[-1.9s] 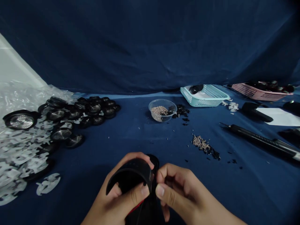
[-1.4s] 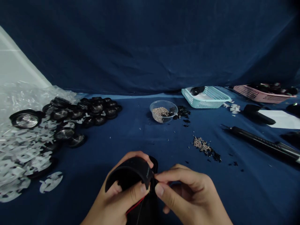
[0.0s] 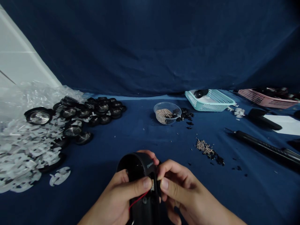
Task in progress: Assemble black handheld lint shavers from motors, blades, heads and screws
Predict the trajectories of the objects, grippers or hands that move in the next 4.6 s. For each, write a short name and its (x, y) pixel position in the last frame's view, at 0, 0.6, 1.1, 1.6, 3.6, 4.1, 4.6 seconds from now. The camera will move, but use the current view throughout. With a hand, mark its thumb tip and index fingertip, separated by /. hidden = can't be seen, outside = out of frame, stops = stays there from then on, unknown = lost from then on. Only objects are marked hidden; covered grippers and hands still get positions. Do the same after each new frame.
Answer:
black lint shaver body: (201, 94) (201, 94) (201, 94) (201, 94) hidden hidden (98, 147)
left hand: (154, 178)/(151, 157) (151, 172)/(149, 153) (149, 173)/(147, 154) (146, 173)/(145, 154) unknown
right hand: (162, 186)/(159, 184) (160, 185)/(152, 176) (157, 195)/(152, 179) (155, 197)/(153, 176) unknown

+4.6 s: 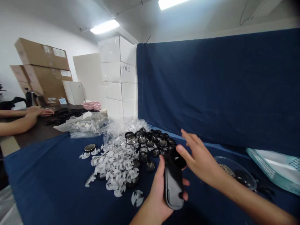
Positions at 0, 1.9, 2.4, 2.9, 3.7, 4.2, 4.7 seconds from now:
black lint shaver body: (173, 178) outside outside outside outside outside (258, 213)
white plastic blade rotor: hidden hidden outside outside outside outside (278, 184)
left hand: (166, 155)/(185, 162) (227, 204)/(262, 195) outside/(236, 187) (281, 223)/(254, 185) outside/(293, 193) (291, 184)/outside (245, 173)/(263, 195)

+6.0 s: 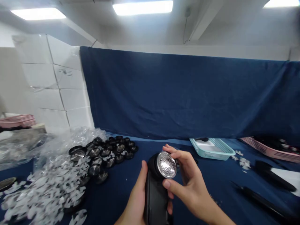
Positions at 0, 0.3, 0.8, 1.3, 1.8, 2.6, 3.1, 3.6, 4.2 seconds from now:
black lint shaver body: (157, 194) (175, 192) (177, 197) (175, 197) (175, 195) (176, 190) (177, 185) (178, 187) (187, 192)
round metal mesh shaver head: (166, 165) (192, 171) (196, 179) (196, 178) (194, 177) (193, 174) (193, 171) (194, 173) (206, 182)
left hand: (147, 163)/(169, 191) (166, 163)/(186, 179) (173, 164)/(189, 204) (173, 165)/(190, 196) (171, 163)/(188, 192) (176, 167)/(176, 171) (176, 166)/(173, 163) (178, 168)/(173, 162) (184, 174)/(183, 170)
right hand: (167, 183)/(173, 160) (196, 187)/(184, 158) (209, 190)/(192, 184) (203, 194)/(189, 165) (199, 193)/(186, 164) (197, 172)/(186, 159) (196, 169)/(187, 159) (202, 166)/(185, 171) (206, 192)/(201, 152)

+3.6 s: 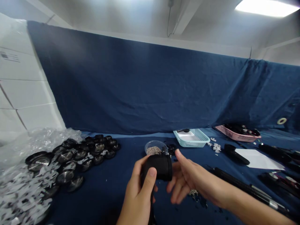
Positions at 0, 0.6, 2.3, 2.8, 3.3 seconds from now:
black lint shaver body: (153, 184) (162, 187) hidden (170, 189) (166, 185)
round metal mesh shaver head: (169, 167) (179, 175) hidden hidden hidden
left hand: (153, 165)/(151, 158) (158, 170)/(160, 166) unknown
right hand: (176, 160)/(161, 167) (177, 185)/(175, 146) unknown

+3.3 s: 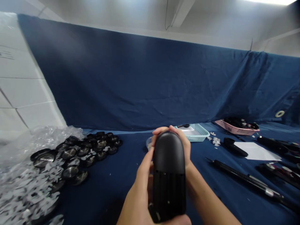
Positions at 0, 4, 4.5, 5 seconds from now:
black lint shaver body: (169, 175) outside outside outside
left hand: (178, 214)/(149, 151) (154, 220)/outside (188, 198)/outside (195, 197)/outside

